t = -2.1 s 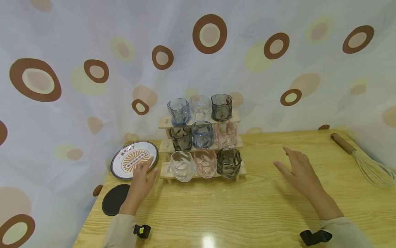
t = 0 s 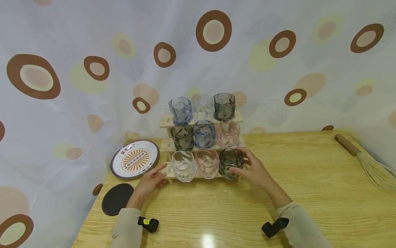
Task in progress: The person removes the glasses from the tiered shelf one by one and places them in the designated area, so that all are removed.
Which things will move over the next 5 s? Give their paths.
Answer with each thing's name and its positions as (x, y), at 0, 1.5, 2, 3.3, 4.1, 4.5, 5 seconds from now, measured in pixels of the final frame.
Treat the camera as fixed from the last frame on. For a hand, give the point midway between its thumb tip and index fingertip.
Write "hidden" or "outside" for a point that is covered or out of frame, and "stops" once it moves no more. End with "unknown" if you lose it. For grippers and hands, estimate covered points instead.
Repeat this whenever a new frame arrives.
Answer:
dark smoky glass: (231, 163) (260, 151) (255, 140) (253, 138) stops
right hand: (236, 156) (264, 144) (258, 134) (258, 132) (267, 135) (269, 138) (257, 153)

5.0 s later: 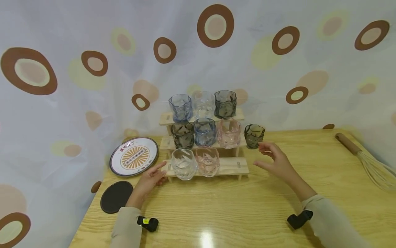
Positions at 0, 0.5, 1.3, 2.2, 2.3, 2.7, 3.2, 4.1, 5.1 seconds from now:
pink glass: (207, 162) (207, 162) (207, 162) (208, 162) (208, 162) (208, 162) (212, 164) (246, 167) (277, 150)
right hand: (258, 152) (240, 160) (218, 158) (214, 155) (214, 154) (213, 155) (216, 158) (250, 160) (280, 146)

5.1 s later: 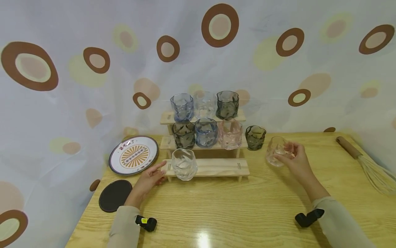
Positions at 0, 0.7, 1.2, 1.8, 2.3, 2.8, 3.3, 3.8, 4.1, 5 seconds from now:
pink glass: (278, 152) (277, 141) (274, 138) stops
right hand: (282, 148) (281, 137) (278, 136) (278, 135) (281, 133) (285, 131) (280, 136) (251, 157) (234, 162) (197, 160)

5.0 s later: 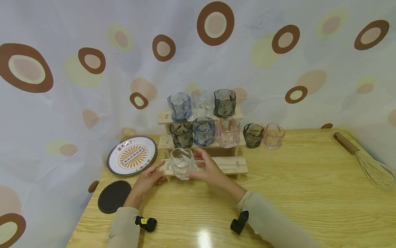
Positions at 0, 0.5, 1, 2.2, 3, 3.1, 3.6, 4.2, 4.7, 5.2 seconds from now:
clear glass: (183, 163) (183, 163) (183, 163) (219, 169) (279, 151) (285, 148) (299, 135) (297, 131) (294, 134) (293, 136)
right hand: (195, 159) (189, 157) (188, 157) (224, 164) (283, 147) (288, 144) (301, 133) (301, 128) (297, 131) (296, 133)

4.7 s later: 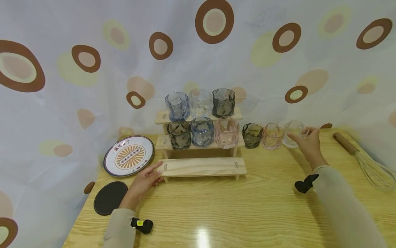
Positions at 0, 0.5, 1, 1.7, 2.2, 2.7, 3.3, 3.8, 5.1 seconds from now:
right hand: (297, 131) (295, 134) (295, 133) (306, 128) (303, 123) (279, 127) (248, 131) (237, 128) (233, 125)

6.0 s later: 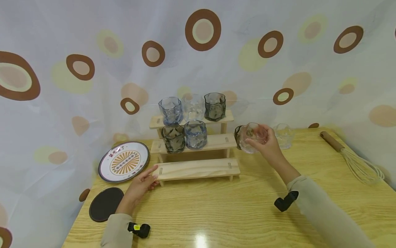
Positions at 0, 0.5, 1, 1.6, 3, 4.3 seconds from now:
pink glass: (252, 138) (252, 148) (250, 151) stops
right hand: (256, 131) (254, 141) (253, 145) (253, 146) (256, 137) (205, 128)

